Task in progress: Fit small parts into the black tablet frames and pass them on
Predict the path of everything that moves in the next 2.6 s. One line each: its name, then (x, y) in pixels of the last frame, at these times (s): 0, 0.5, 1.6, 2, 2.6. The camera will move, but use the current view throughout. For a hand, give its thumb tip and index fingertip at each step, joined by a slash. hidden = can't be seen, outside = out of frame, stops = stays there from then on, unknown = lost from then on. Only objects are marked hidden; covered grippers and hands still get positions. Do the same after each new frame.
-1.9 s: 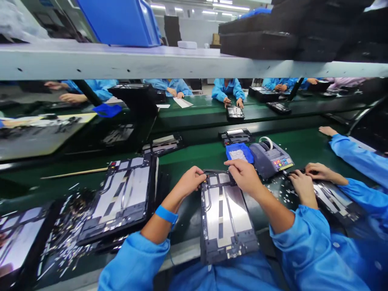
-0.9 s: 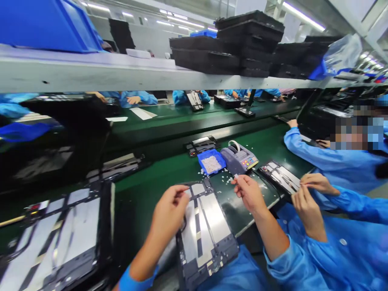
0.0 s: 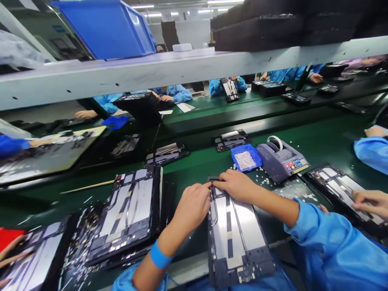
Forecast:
left hand: (208, 197)/(211, 200) (208, 186)/(208, 190) (214, 184)/(213, 189) (212, 184)/(212, 188) (170, 208)/(177, 196)

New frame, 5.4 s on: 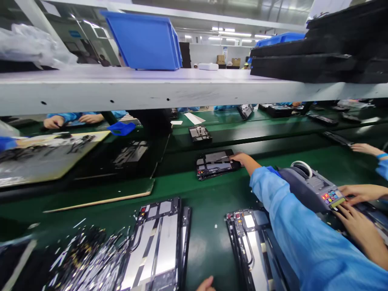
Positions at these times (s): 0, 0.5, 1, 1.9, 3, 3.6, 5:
black tablet frame with silver panel: (217, 164) (214, 168) (289, 272) (277, 290) outside stops
right hand: (227, 155)/(229, 156) (226, 160)/(226, 161) outside/(323, 263) unknown

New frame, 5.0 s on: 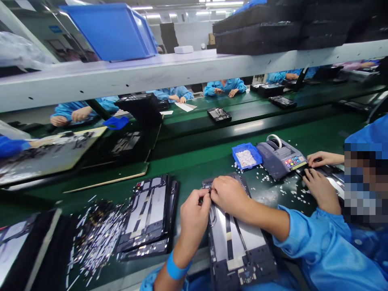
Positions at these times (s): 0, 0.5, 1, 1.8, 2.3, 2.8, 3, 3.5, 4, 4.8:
black tablet frame with silver panel: (238, 234) (236, 229) (237, 233) (239, 234) (235, 232) (231, 220) (229, 221) (239, 239) (235, 232) (237, 233)
small piece of tape: hidden hidden hidden hidden hidden hidden (292, 169) (235, 186) hidden hidden
left hand: (206, 195)/(209, 194) (204, 192)/(205, 196) (192, 192)/(195, 192) (199, 198)/(208, 188) (203, 184)/(205, 184) (213, 182)/(206, 185) (208, 180)/(203, 182) (232, 186)/(230, 181) (205, 193)/(205, 197) (206, 199)/(207, 203)
right hand: (215, 188)/(214, 191) (241, 164)/(240, 167) (208, 184)/(215, 191) (215, 185)/(214, 187) (220, 186)/(211, 185) (300, 170)/(301, 178) (296, 164)/(298, 171) (238, 182)/(236, 186) (227, 182)/(220, 182) (222, 187)/(214, 184)

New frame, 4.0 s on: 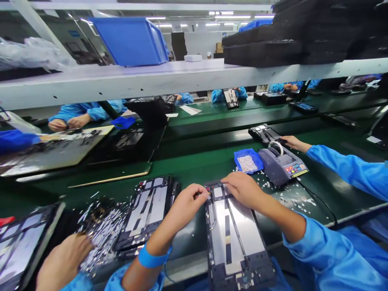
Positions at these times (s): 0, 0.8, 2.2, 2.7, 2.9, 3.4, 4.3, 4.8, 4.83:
left hand: (206, 195)/(206, 199) (207, 201)/(208, 205) (209, 197)/(210, 203) (211, 187)/(211, 190) (213, 186)/(212, 190) (212, 185)/(212, 190) (213, 187)/(212, 182) (201, 199)/(200, 187) (203, 207)/(201, 193)
right hand: (228, 185)/(222, 185) (223, 190)/(215, 187) (223, 189)/(216, 188) (224, 190)/(218, 188) (224, 189)/(218, 189) (224, 190)/(219, 189) (224, 190)/(218, 188) (243, 186)/(238, 183) (246, 190)/(243, 190)

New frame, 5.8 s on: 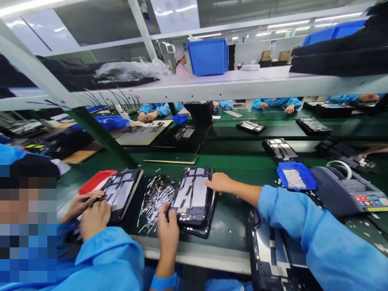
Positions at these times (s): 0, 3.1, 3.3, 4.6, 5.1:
black tablet frame with silver panel: (194, 194) (189, 201) (190, 196) stops
black tablet frame with silver panel: (279, 252) (279, 252) (279, 252) (323, 232) (317, 230)
left hand: (170, 209)/(167, 203) (166, 230)/(152, 222) (188, 251)/(178, 235) (250, 190)/(256, 192) (255, 191)/(254, 193)
right hand: (203, 183)/(208, 185) (211, 209)/(213, 214) (234, 198)/(232, 200) (256, 189)/(251, 192) (256, 190)/(255, 192)

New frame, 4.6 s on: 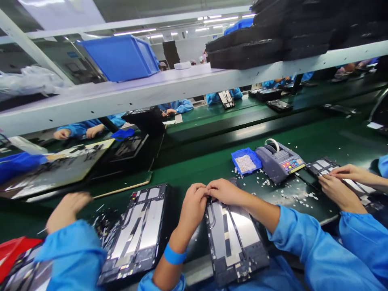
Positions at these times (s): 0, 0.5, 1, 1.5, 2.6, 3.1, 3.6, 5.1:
left hand: (203, 195)/(209, 195) (206, 196)/(208, 197) (209, 200)/(210, 201) (206, 196)/(206, 197) (208, 198)/(206, 198) (196, 200)/(199, 197) (199, 200)/(205, 195) (210, 189)/(205, 187)
right hand: (209, 192)/(205, 197) (210, 193)/(209, 195) (210, 196)/(208, 197) (248, 163)/(249, 165) (227, 179)/(225, 182) (208, 188)/(215, 195) (210, 190)/(214, 195) (260, 184)/(257, 182)

